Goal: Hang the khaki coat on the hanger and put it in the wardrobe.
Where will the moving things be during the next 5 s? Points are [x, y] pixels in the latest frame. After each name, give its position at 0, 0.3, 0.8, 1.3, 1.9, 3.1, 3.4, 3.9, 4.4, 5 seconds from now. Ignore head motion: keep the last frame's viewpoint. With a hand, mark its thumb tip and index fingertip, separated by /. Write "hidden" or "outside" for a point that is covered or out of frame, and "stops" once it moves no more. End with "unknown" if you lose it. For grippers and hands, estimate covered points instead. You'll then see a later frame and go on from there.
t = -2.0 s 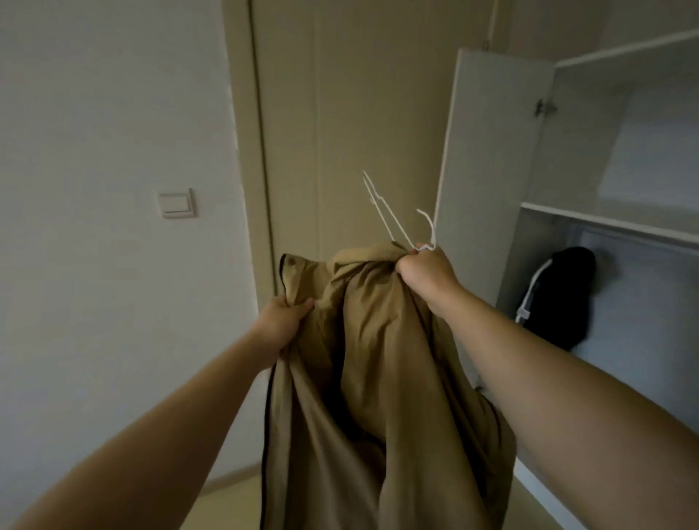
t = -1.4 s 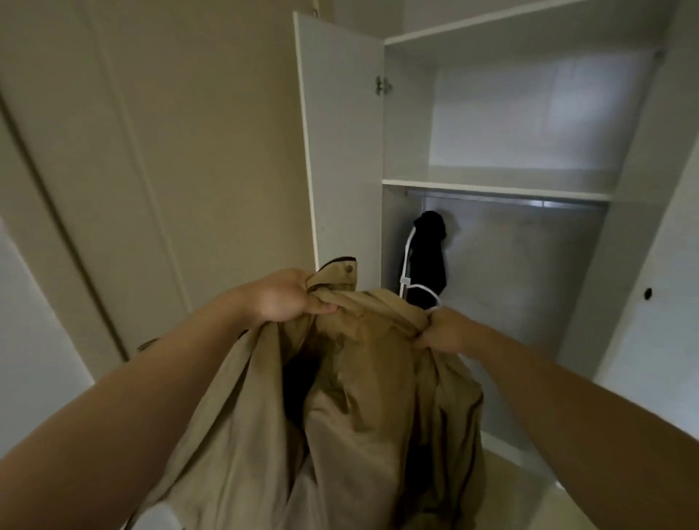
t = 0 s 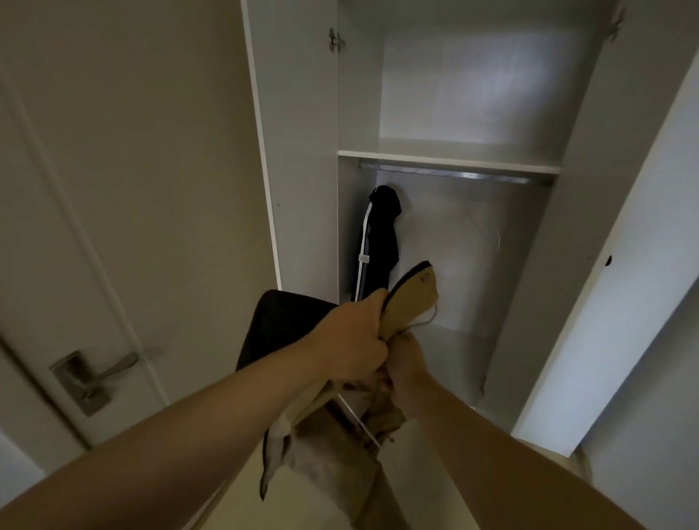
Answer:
khaki coat with black sleeves: [333, 437] [354, 444] [377, 439] [377, 417] [326, 404] [377, 372] [399, 358] [428, 295] [450, 272] [427, 247]
white wire hanger: [366, 377] [386, 389] [406, 371] [405, 368] [346, 351] [320, 288] [367, 289] [420, 235] [439, 223] [452, 209]
left hand: [379, 343]/[388, 309] [380, 344]/[369, 301] [396, 333]/[389, 290] [415, 319]/[373, 326] [348, 284]/[325, 301] [329, 275]/[312, 280] [380, 276]/[356, 282] [438, 234]/[418, 236] [442, 234]/[438, 233] [441, 202]/[442, 203]
right hand: [382, 336]/[375, 338] [387, 323]/[378, 334] [410, 326]/[414, 334] [419, 325]/[400, 329] [365, 432]/[383, 409] [413, 237]/[433, 246] [416, 231]/[439, 240] [447, 187]/[443, 197] [471, 229]/[485, 239] [468, 217]/[472, 220]

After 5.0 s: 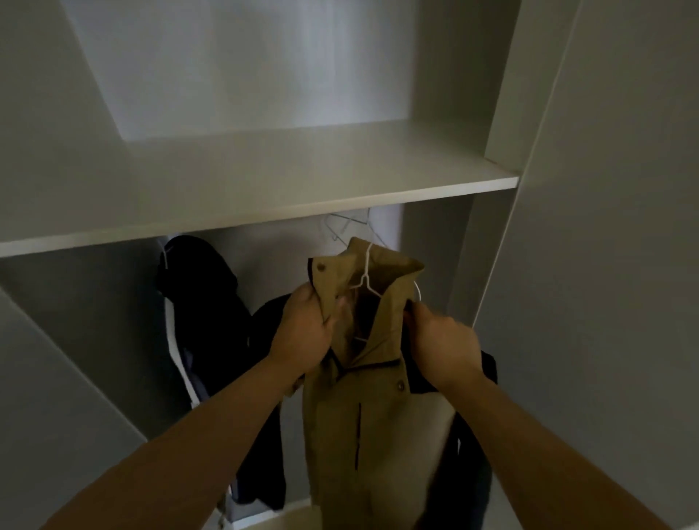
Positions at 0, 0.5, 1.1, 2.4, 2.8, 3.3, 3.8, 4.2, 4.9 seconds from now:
khaki coat with black sleeves: [360, 421] [347, 346] [321, 323] [318, 320] [312, 332] [328, 315] [348, 301] [348, 308] [341, 328]
white wire hanger: [364, 301] [337, 271] [325, 257] [318, 241] [318, 241] [318, 241] hidden hidden hidden
left hand: [340, 298]/[337, 291] [328, 313]/[310, 289] [318, 275]/[321, 272] [305, 264]/[299, 265] [303, 284]/[293, 281] [304, 320]/[304, 314] [317, 363]/[319, 363] [320, 376]/[322, 380] [313, 378]/[322, 378]
right hand: [406, 316]/[412, 314] [372, 295]/[373, 297] [347, 282]/[347, 285] [345, 251]/[345, 258] [321, 286]/[336, 269] [319, 339]/[321, 326] [335, 371]/[335, 366] [344, 393]/[345, 392] [342, 391]/[346, 392]

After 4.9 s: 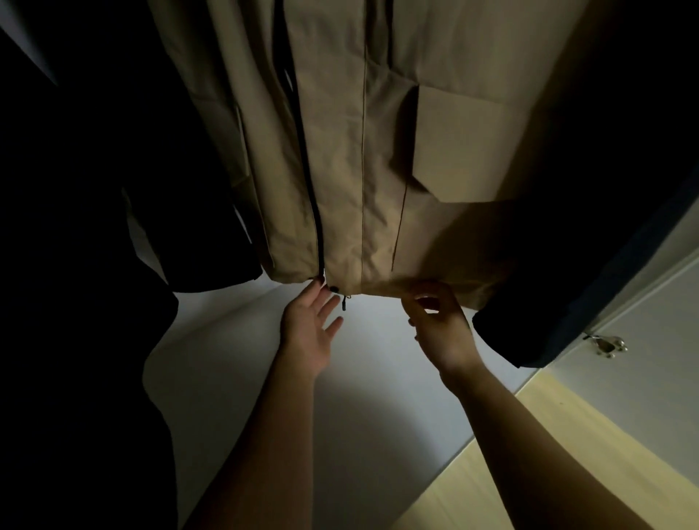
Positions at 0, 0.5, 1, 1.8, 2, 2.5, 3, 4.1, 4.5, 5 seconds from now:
khaki coat with black sleeves: [360, 120] [372, 150] [390, 171] [375, 166] [374, 169] [371, 166] [368, 166] [368, 172] [383, 166] [383, 164]
left hand: [311, 285]/[330, 280] [389, 289]/[374, 275] [391, 248]/[379, 267] [388, 272]/[375, 290] [386, 270]/[371, 292] [383, 292]/[377, 316] [380, 287]/[375, 309] [381, 291]/[381, 304] [314, 325]/[323, 323] [368, 294]/[364, 289]
right hand: [406, 286]/[412, 287] [369, 325]/[379, 281] [393, 305]/[383, 313] [376, 339]/[371, 332] [372, 334]/[366, 337] [380, 323]/[372, 332] [385, 317]/[382, 315] [383, 318]/[385, 325] [394, 315]/[397, 315] [393, 313]/[397, 314]

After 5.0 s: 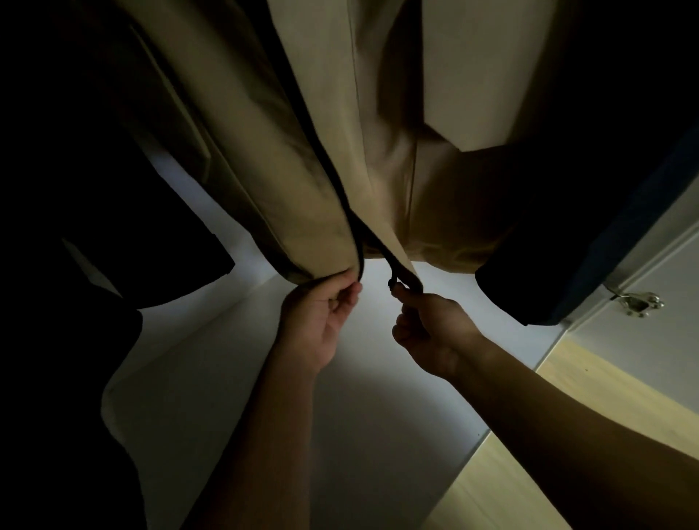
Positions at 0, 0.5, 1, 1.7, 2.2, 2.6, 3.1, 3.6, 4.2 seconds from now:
khaki coat with black sleeves: [355, 120] [345, 119] [340, 130] [344, 128] [347, 126] [341, 122] [342, 123] [347, 125] [342, 122]
left hand: [356, 279]/[352, 273] [368, 283]/[356, 278] [363, 273]/[353, 271] [363, 275]/[361, 276] [373, 284]/[363, 286] [361, 276]/[355, 272] [365, 273]/[362, 268] [371, 281]/[356, 277] [356, 275]/[353, 269]
right hand: [390, 296]/[395, 297] [376, 292]/[385, 292] [372, 293]/[379, 293] [371, 290]/[376, 292] [375, 286]/[378, 290] [372, 288]/[371, 293] [373, 289]/[375, 296] [375, 288]/[380, 300] [364, 291]/[366, 293]

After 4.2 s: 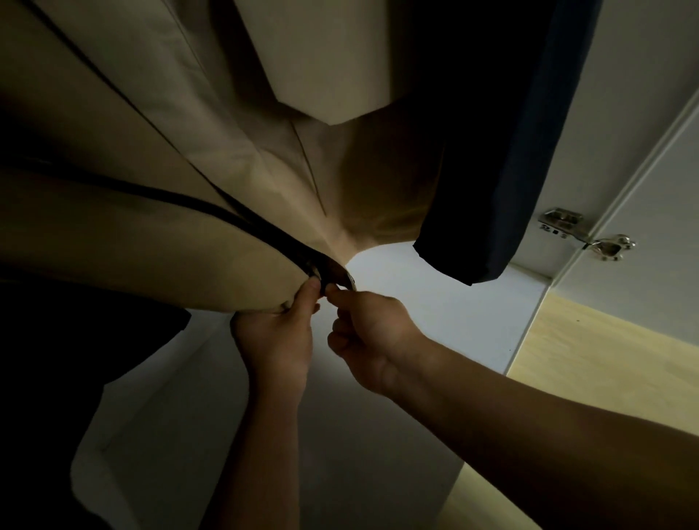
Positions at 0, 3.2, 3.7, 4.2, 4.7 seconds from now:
khaki coat with black sleeves: [257, 126] [171, 104] [170, 109] [206, 125] [235, 136]
right hand: [326, 298]/[328, 299] [308, 295]/[314, 305] [305, 302]/[309, 310] [316, 300]/[324, 320] [340, 290]/[323, 279]

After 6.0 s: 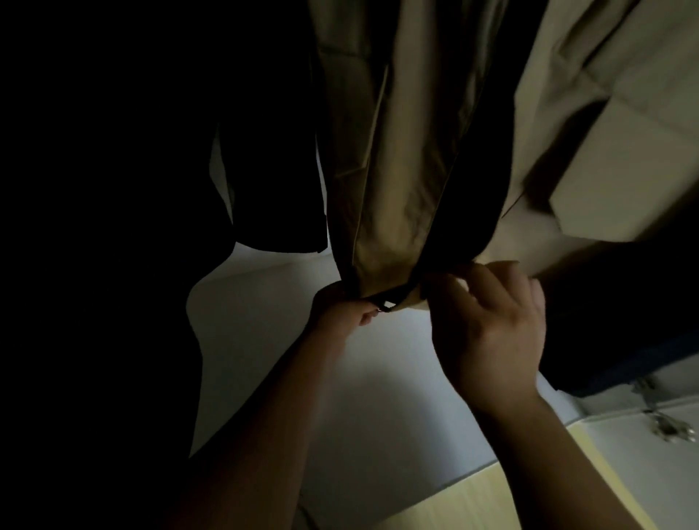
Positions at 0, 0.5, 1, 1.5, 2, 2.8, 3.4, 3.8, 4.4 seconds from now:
khaki coat with black sleeves: [481, 137] [492, 74] [521, 25] outside outside hidden hidden hidden hidden
left hand: [379, 305]/[372, 304] [327, 337]/[317, 332] [396, 330]/[390, 310] [438, 247]/[410, 255] [503, 111]/[482, 105] unknown
right hand: [445, 286]/[440, 278] [451, 281]/[429, 268] [403, 315]/[380, 300] [499, 125]/[476, 120] unknown

